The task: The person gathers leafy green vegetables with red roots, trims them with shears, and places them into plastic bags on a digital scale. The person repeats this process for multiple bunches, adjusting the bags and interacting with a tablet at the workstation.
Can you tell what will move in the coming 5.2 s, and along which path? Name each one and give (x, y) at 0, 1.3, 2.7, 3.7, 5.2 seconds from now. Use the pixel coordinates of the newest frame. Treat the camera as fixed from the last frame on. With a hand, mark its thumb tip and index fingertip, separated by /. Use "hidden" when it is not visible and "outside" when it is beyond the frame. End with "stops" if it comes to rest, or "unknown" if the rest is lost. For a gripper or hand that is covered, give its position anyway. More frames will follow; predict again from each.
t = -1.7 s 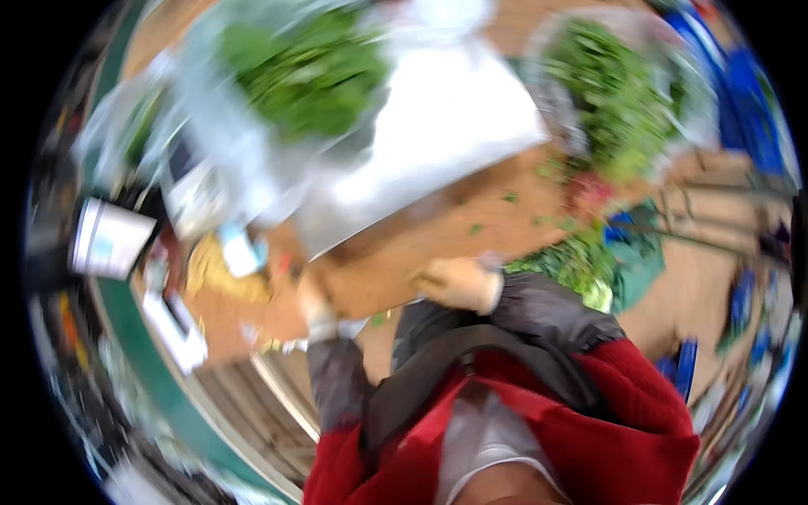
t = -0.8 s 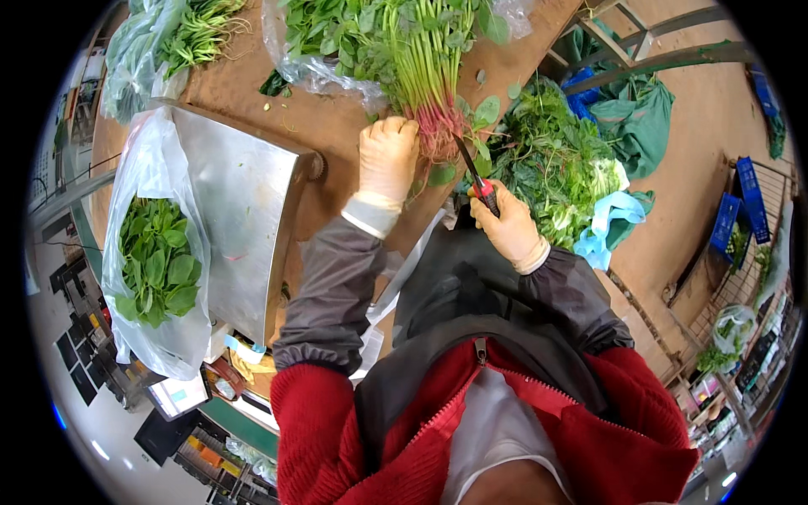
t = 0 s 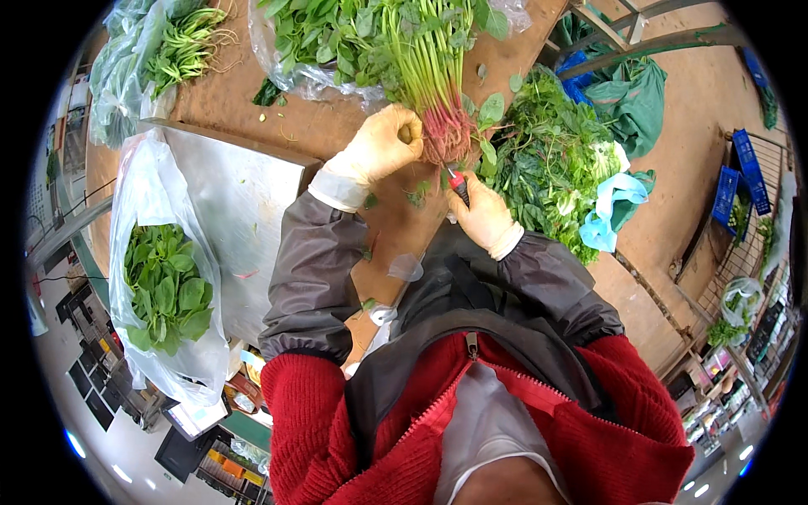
red and black knife: (456, 181) (385, 222) stops
bunch of red-rooted greens: (429, 63) (429, 63) (401, 50) (375, 54) (347, 49)
left hand: (417, 147)/(414, 139) (377, 113)/(369, 101) (421, 103)/(365, 73) (359, 96)/(364, 90) (339, 101)/(346, 93)
right hand: (452, 194)/(461, 179) (417, 83)/(382, 38) (452, 72)/(452, 57) (390, 78)/(387, 54) (382, 82)/(373, 48)

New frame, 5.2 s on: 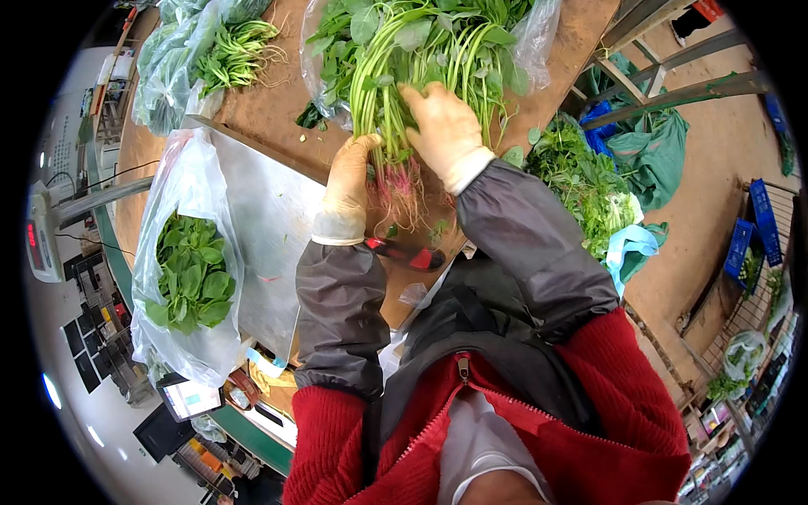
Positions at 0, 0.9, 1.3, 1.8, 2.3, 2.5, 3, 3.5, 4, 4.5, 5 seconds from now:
bunch of red-rooted greens: (385, 88) (389, 90) (405, 92) (371, 89) (359, 90) (349, 91) (350, 89) (346, 87) (343, 94) (342, 95) (352, 93)
left hand: (373, 140)/(380, 132) (391, 136)/(404, 131) (444, 135)/(401, 127) (375, 140)/(377, 128) (375, 147)/(378, 141) (364, 150)/(370, 140) (359, 148)/(366, 143) (351, 148)/(364, 143) (354, 152)/(368, 143) (360, 154)/(374, 145) (385, 143)/(385, 137)
right hand: (413, 127)/(408, 95) (440, 154)/(440, 158) (604, 258)/(607, 249) (421, 176)/(426, 148) (401, 158)/(397, 146) (392, 154)/(402, 143) (365, 117)/(365, 121) (359, 123)/(355, 118) (362, 131)/(371, 114) (380, 144)/(384, 149) (426, 164)/(446, 158)

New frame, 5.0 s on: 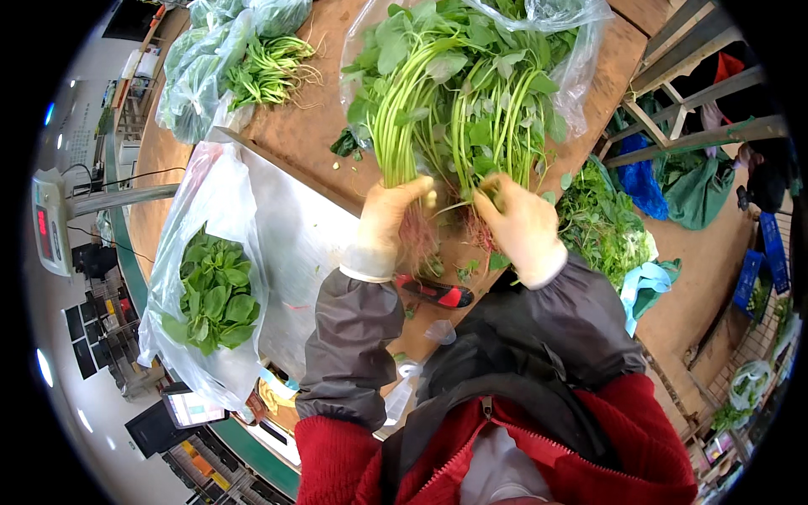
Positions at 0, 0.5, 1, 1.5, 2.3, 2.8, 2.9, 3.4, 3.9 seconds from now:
bunch of red-rooted greens: (398, 126) (417, 121) (411, 121) (406, 116) (424, 114) (156, 96) (149, 131) (253, 272) hidden
clear plastic bag of leafy greens: (211, 282) (211, 282) (211, 282) (211, 282) (211, 282) (211, 282) (211, 282) (216, 273) (159, 271)
left hand: (428, 182)/(427, 174) (442, 176)/(439, 163) (419, 175)/(425, 168) (409, 175)/(420, 171) (438, 170)/(450, 170) (234, 169)/(239, 146) (255, 228)/(260, 196) (202, 347)/(175, 363) (128, 365)/(126, 351)
right hand: (466, 206)/(485, 201) (443, 209)/(454, 185) (445, 166)/(440, 129) (430, 177)/(425, 147) (548, 291)/(553, 285) (417, 150)/(411, 117) (376, 204)/(339, 152) (205, 295)/(205, 284) (122, 275)/(117, 263)

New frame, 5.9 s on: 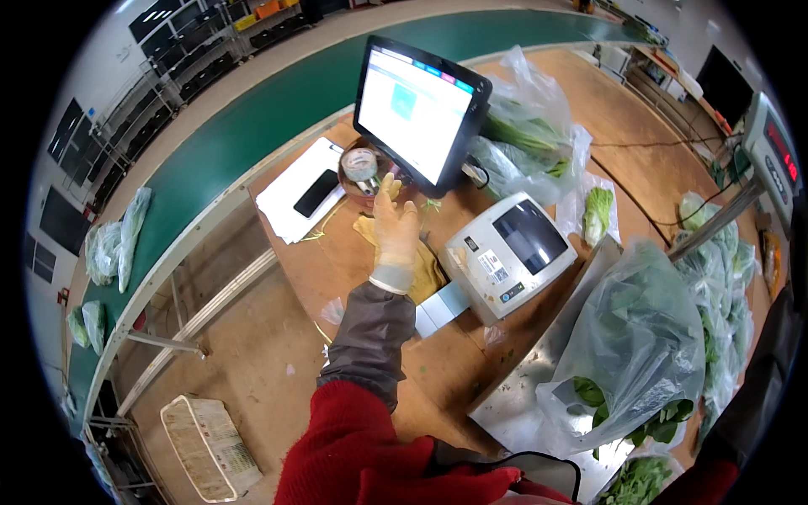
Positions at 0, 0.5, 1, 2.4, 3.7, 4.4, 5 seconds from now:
clear plastic bag of leafy greens: (629, 347) (629, 347) (629, 347) (629, 347) (683, 434) (631, 462) (616, 436)
left hand: (409, 206)/(390, 178) (432, 265)/(432, 235) (474, 336)/(473, 299) (493, 377)/(491, 331) unknown

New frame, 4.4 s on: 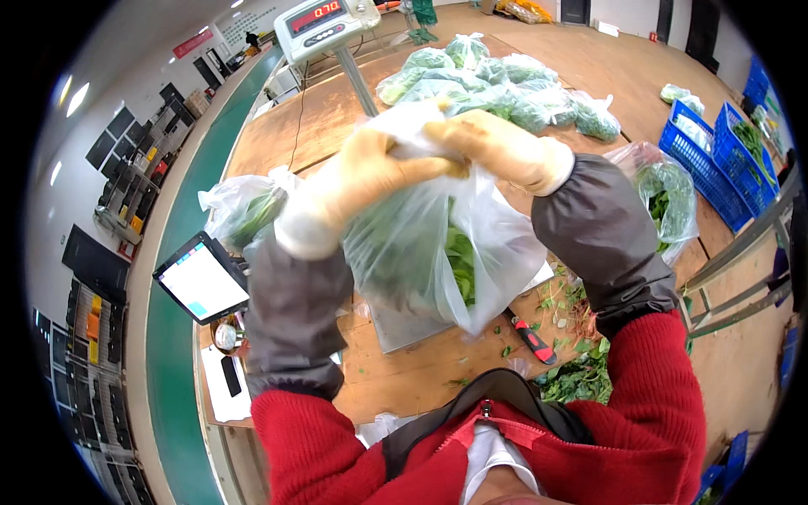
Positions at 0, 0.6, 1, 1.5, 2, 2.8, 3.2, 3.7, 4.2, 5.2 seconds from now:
clear plastic bag of leafy greens: (436, 240) (415, 248) (429, 232) (409, 215) (406, 223) (406, 223) (406, 223) (406, 223) (410, 217) (161, 404)
white printed label: hidden hidden hidden hidden hidden (333, 322) (335, 320) (392, 228) (368, 206) hidden
left hand: (420, 166)/(428, 145) (413, 193)/(411, 137) (399, 198)/(401, 189) (388, 261)/(386, 236) (371, 388)/(389, 387) (332, 329)/(332, 321) (341, 337)/(343, 323) (290, 319)/(283, 302) (469, 247)/(484, 227) (125, 410)/(130, 409)
right hand: (424, 125)/(425, 153) (430, 192)/(410, 184) (453, 101)/(454, 109) (499, 252)/(492, 236) (545, 411)/(535, 410) (325, 332)/(322, 322) (326, 322)/(328, 316) (377, 285)/(361, 258) (449, 418)/(450, 409) (215, 339)/(208, 316)

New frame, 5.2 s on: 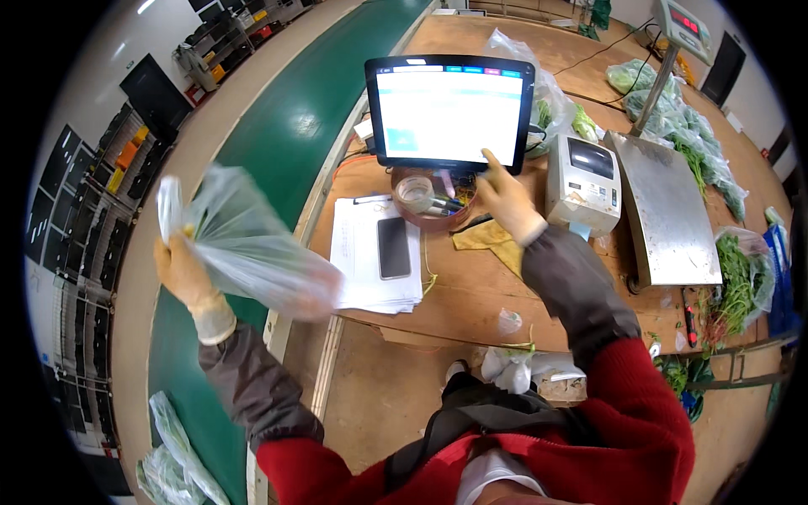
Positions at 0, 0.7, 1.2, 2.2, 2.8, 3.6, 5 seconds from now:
clear plastic bag of leafy greens: (252, 246) (220, 272) stops
empty clear plastic bag: hidden hidden (596, 362) (615, 429) (690, 400) (692, 217) (692, 217)
few red-rooted stems: hidden hidden hidden hidden hidden (729, 298) (730, 272)
left hand: (179, 233)/(189, 234) (334, 316)/(332, 299) (496, 319)/(506, 318) (615, 380)/(610, 372) (724, 351)/(729, 347) (739, 267)/(736, 255) (726, 292)/(725, 295)
right hand: (482, 185)/(485, 153) (468, 334)/(468, 337) (624, 352)/(623, 352) (633, 485)/(633, 482) (728, 420)/(731, 414) (714, 308)/(712, 314) (727, 307)/(723, 307)

